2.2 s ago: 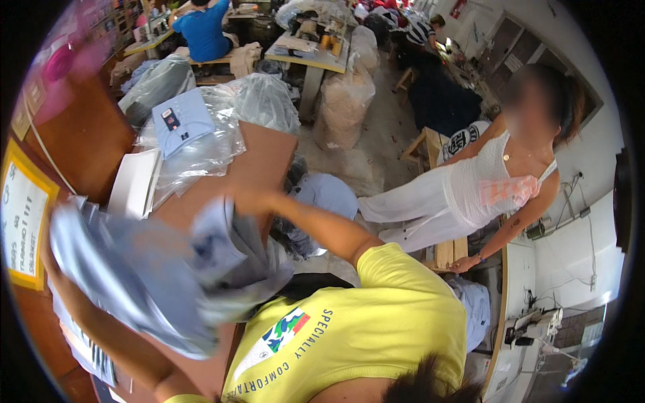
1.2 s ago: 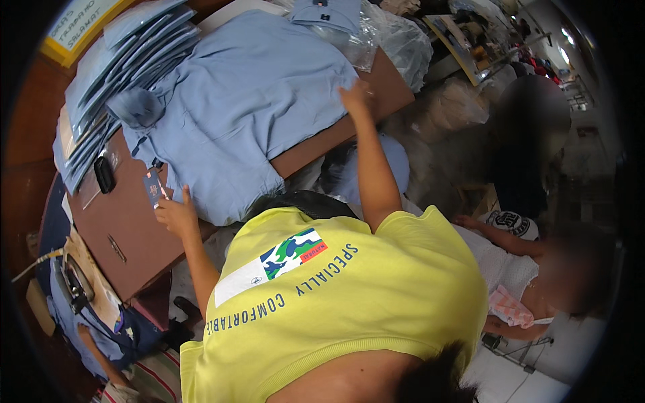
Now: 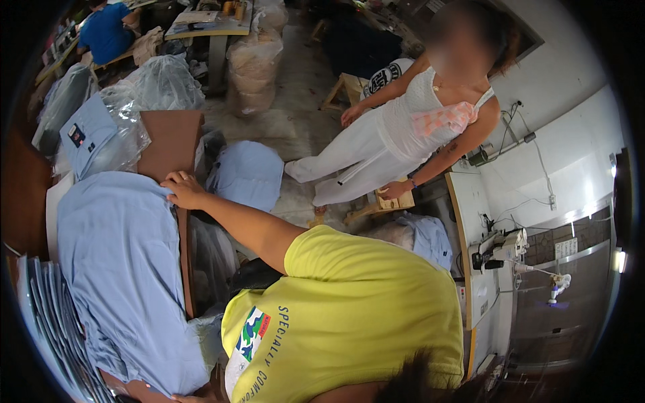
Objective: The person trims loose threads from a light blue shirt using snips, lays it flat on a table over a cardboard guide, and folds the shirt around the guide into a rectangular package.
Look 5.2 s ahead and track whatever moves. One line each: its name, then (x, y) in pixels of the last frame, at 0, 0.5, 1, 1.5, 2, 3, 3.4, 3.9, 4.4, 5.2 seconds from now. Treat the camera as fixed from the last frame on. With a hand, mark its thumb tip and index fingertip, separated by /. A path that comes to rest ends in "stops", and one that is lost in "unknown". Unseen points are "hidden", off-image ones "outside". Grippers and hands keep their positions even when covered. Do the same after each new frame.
light blue shirt: (129, 277) (126, 267) (127, 270) (128, 274) (133, 279) (135, 309) (140, 320) (136, 326) (130, 349) (141, 342)
left hand: (168, 370)/(163, 380) (164, 357)/(155, 363) (166, 369)/(158, 373) (177, 381)/(169, 384) (182, 385)/(173, 387) (192, 384)/(184, 392) (128, 372)/(130, 380) (132, 392)/(141, 392) (133, 395)/(134, 402) (138, 385)/(128, 384)
right hand: (168, 200)/(163, 185) (172, 199)/(166, 185) (176, 200)/(175, 185) (174, 186)/(176, 173) (191, 183)/(192, 174) (168, 215)/(161, 203) (91, 209)/(87, 209) (81, 215)/(78, 210) (95, 299)/(87, 297) (98, 248)/(90, 236)

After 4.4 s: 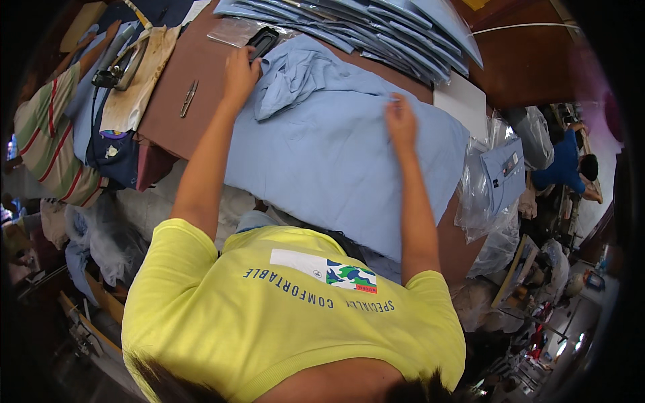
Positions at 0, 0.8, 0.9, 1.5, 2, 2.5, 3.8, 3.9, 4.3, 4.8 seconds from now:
light blue shirt: (338, 151) (325, 144) (329, 141) (352, 147) (365, 142) (340, 147) (326, 162) stops
cardboard guide sheet: (462, 104) (462, 104) (462, 104) (462, 104) (465, 103) (499, 77) (278, 127) stops
left hand: (261, 59)/(253, 51) (270, 76)/(276, 64) (256, 65)/(260, 52) (345, 54)/(352, 35) (340, 70)/(348, 51) (340, 67)/(350, 47) (264, 142)/(262, 122) (265, 143)/(263, 124) (280, 137)/(275, 114) (297, 139)/(293, 113)
right hand: (386, 107)/(393, 96) (422, 141)/(435, 134) (424, 152)/(436, 147) (417, 145)/(428, 140) (426, 93)/(442, 101) (492, 88)/(494, 88) (314, 156)/(327, 139) (315, 159)/(329, 141) (315, 160)/(327, 140) (324, 147)/(338, 128)

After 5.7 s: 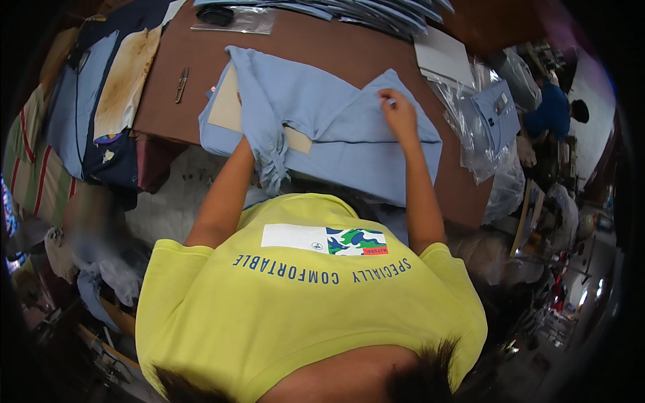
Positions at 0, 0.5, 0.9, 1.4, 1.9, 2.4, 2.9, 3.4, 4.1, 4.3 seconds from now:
left hand: (290, 113)/(281, 89) (249, 95)/(259, 83) (242, 93)/(258, 82) (235, 91)/(260, 82) (244, 90)/(253, 76) (235, 88)/(252, 70) (231, 78)/(249, 60) (238, 68)/(252, 55) (246, 172)/(235, 163) (252, 174)/(238, 171)
right hand: (379, 102)/(380, 93) (439, 137)/(442, 127) (436, 158)/(438, 159) (453, 116)/(450, 126) (430, 110)/(437, 110) (278, 172)/(287, 163) (377, 109)/(380, 110) (394, 109)/(401, 104) (420, 210)/(417, 209) (422, 210)/(419, 209)

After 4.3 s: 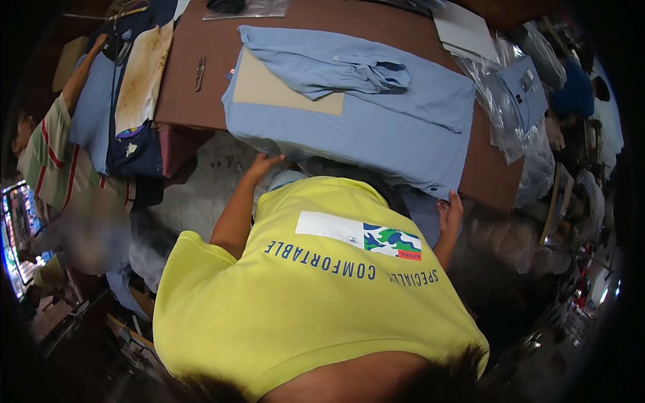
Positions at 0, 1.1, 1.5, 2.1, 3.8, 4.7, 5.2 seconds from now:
light blue shirt: (351, 109) (365, 87) (349, 79) (348, 73) (363, 84) (367, 84) (361, 82)
left hand: (279, 157)/(265, 154) (266, 32)/(273, 36) (235, 63)/(239, 68) (233, 71)/(245, 77) (317, 57)/(311, 37) (427, 117)/(434, 98) (426, 97)/(429, 81)
right hand: (453, 191)/(450, 190) (480, 116)/(477, 115) (387, 97)/(382, 102) (308, 76)/(307, 81) (409, 91)/(418, 78) (453, 108)/(467, 102) (434, 116)/(441, 95)

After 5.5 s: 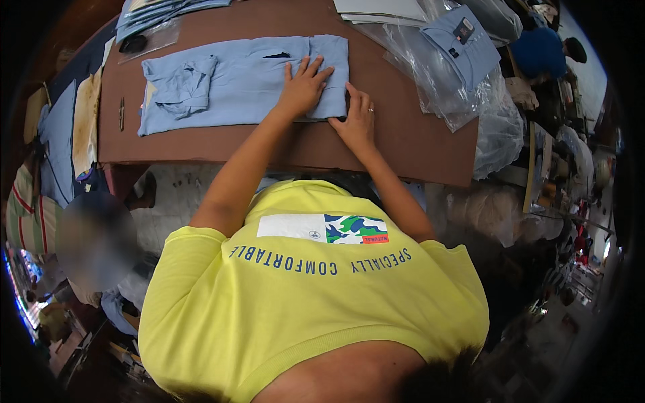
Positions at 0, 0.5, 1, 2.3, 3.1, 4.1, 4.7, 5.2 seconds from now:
light blue shirt: (247, 83) (249, 84) (240, 82) (186, 94) (180, 97) (184, 96) (158, 95) (282, 45)
left hand: (323, 84)/(331, 68) (336, 87)/(336, 65) (363, 125)/(347, 94) (147, 124)/(157, 109) (157, 100)/(153, 88) (158, 126)/(144, 129) (121, 104)/(107, 88) (201, 30)/outside
right hand: (331, 119)/(349, 85) (349, 74)/(341, 56) (335, 59)/(321, 48) (160, 69)/(167, 59) (147, 71)/(152, 63) (154, 82)/(152, 66) (171, 28)/(164, 23) (378, 40)/(373, 20)

